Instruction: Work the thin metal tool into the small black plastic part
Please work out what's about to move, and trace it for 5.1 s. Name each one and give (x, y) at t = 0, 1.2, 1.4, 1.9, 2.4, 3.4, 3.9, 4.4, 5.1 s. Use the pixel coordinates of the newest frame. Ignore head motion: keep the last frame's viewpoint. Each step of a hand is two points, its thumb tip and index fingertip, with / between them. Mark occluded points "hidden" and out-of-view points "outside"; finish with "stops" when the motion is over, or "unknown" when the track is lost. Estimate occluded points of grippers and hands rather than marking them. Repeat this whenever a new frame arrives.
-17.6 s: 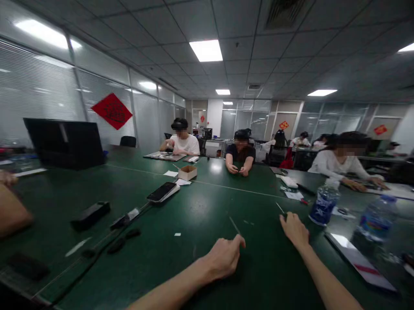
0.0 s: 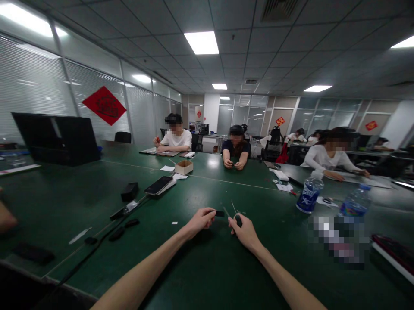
thin metal tool with black handle: (237, 218) (233, 224) (231, 226) stops
small black plastic part: (219, 214) (217, 215) (215, 217) (212, 217) (209, 211) (215, 212) (215, 215) stops
right hand: (232, 218)/(233, 225) (230, 223)/(234, 232) (228, 225)/(234, 233) stops

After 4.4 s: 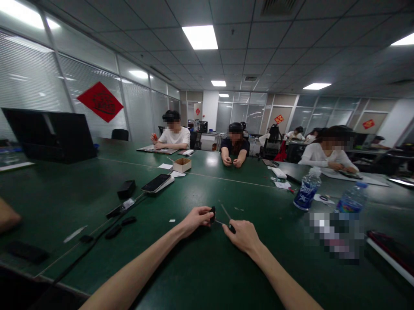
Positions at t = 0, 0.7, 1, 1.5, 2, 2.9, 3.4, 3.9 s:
left hand: (213, 214)/(216, 214) (214, 213)/(216, 213) (215, 219)/(217, 216) (213, 217)/(212, 216) (218, 219)/(219, 217) (214, 220)/(218, 213) (214, 223)/(218, 213) (212, 224)/(219, 214)
right hand: (225, 225)/(232, 232) (226, 225)/(231, 232) (225, 227)/(232, 232) (227, 225)/(231, 231) (228, 219)/(230, 224) (225, 223)/(226, 224) stops

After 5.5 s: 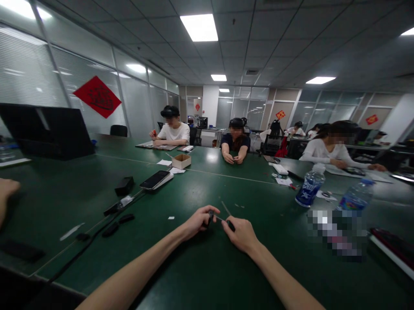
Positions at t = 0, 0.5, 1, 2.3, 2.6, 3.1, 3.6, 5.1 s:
left hand: (208, 224)/(219, 213) (209, 215)/(215, 207) (213, 211)/(217, 206) (215, 219)/(219, 215) (214, 215)/(218, 212) (218, 220)/(222, 213) (211, 210)/(216, 209) (210, 206)/(213, 214)
right hand: (225, 222)/(227, 227) (227, 221)/(231, 226) (226, 221)/(234, 227) (225, 224)/(235, 230) (227, 223)/(235, 230) (231, 216)/(233, 223) (226, 222)/(227, 217) (225, 224)/(223, 216)

